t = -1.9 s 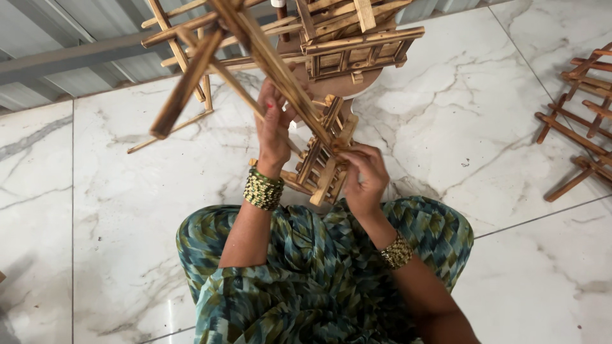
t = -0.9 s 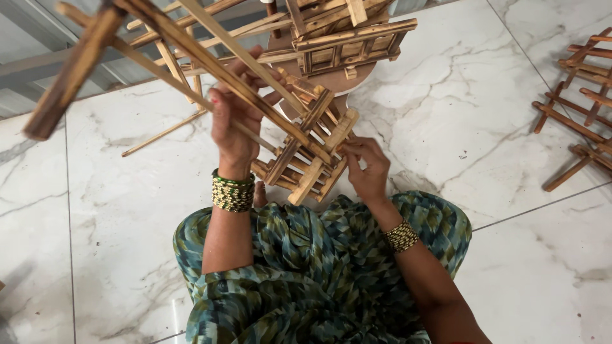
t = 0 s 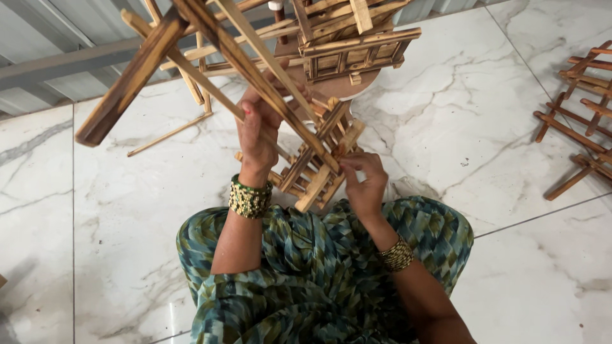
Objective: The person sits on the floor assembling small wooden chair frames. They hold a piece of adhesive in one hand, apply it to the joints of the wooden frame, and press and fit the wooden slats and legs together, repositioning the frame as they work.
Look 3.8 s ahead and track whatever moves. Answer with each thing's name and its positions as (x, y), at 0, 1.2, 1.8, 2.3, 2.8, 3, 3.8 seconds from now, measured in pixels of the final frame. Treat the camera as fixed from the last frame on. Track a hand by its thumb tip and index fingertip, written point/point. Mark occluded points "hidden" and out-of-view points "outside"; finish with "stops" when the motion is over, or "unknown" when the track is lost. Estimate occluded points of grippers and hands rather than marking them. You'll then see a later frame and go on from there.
slatted wooden frame with long poles: (292, 122) (274, 118) (280, 148) (288, 148) (275, 157) (266, 156) (254, 154)
small orange rag: (339, 156) (340, 157) (353, 128) (353, 135) (353, 142) (353, 146) (341, 139)
left hand: (247, 111)/(278, 66) (192, 104)/(236, 51) (243, 132)/(299, 100) (259, 92)/(285, 84) (277, 141)/(222, 126) (252, 131)/(215, 117) (251, 138)/(216, 116)
right hand: (346, 159)/(346, 157) (353, 159)/(348, 158) (364, 138)/(359, 135) (347, 156)/(341, 144) (345, 164)/(336, 143) (357, 154)/(346, 134) (345, 128)/(338, 122)

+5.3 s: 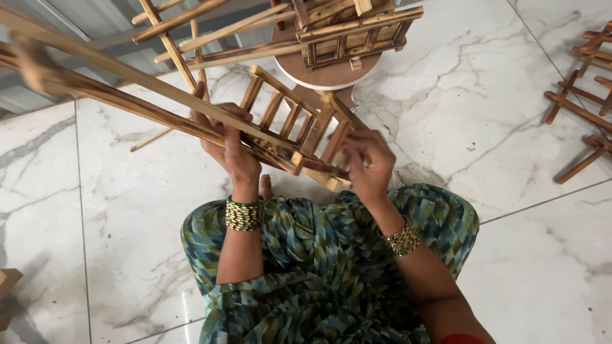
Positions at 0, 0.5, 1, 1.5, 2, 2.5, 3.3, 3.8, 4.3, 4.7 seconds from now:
slatted wooden frame with long poles: (253, 139) (252, 137) (247, 143) (248, 139) (248, 143) (236, 142) (242, 146) (241, 145) (241, 146) (229, 144)
small orange rag: (344, 148) (337, 155) (331, 159) (340, 157) (346, 143) (354, 142) (329, 161) (322, 171) (321, 180) (351, 158)
left hand: (231, 117)/(197, 85) (227, 118)/(185, 86) (217, 125)/(174, 96) (210, 129)/(165, 96) (205, 128)/(162, 98) (180, 135)/(137, 106) (195, 139)/(155, 105) (197, 143)/(155, 108) (191, 140)/(153, 101) (168, 144)/(131, 106)
right hand: (346, 147)/(344, 144) (347, 153)/(340, 151) (341, 164)/(333, 154) (348, 152)/(346, 147) (349, 149)/(344, 142) (357, 148)/(354, 146) (335, 161)/(329, 157) (332, 174)/(329, 160) (338, 173)/(330, 173) (362, 154)/(356, 155)

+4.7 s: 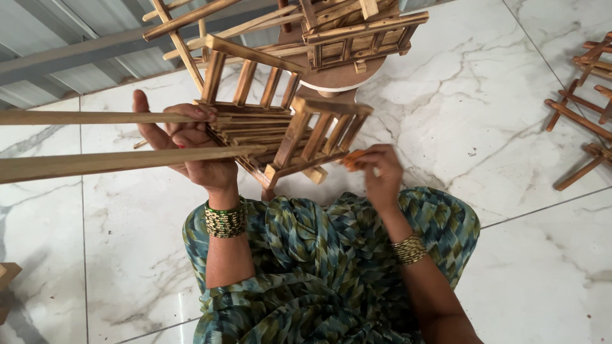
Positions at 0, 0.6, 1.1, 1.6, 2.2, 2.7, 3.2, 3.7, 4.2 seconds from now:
slatted wooden frame with long poles: (234, 141) (256, 145) (269, 151) (280, 153) (285, 150) (284, 147) (288, 148) (279, 148) (269, 148)
small orange rag: (353, 160) (356, 149) (319, 185) (289, 133) (290, 139) (305, 150) (320, 145) (333, 141) (338, 145)
left hand: (174, 139)/(138, 101) (225, 131)/(209, 82) (246, 138)/(247, 86) (264, 118)/(297, 89) (271, 117)/(313, 94) (272, 120)/(315, 100) (282, 126)/(320, 112) (254, 117)/(292, 100) (234, 118)/(279, 101)
right hand: (364, 156)/(358, 157) (365, 158)/(365, 156) (337, 174)/(334, 177) (305, 135)/(298, 125) (307, 154)/(298, 148) (329, 153)/(312, 146) (327, 131)/(321, 119) (333, 156)/(329, 151) (336, 157)/(330, 149)

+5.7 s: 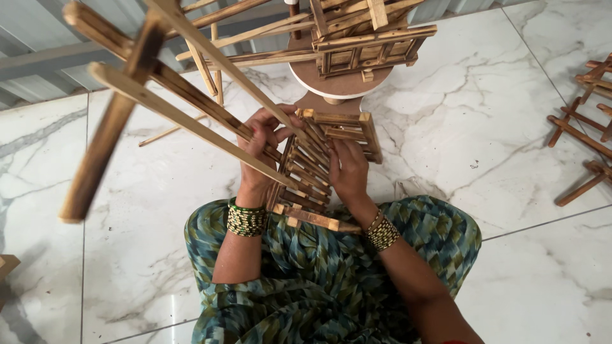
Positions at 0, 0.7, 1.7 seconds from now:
slatted wooden frame with long poles: (275, 155) (258, 152) (282, 154)
small orange rag: (331, 142) (346, 148) (296, 161)
left hand: (253, 125)/(286, 109) (208, 121)/(252, 106) (270, 128)/(298, 119)
right hand: (336, 148)/(335, 138) (353, 155)/(348, 150) (309, 169)/(301, 161)

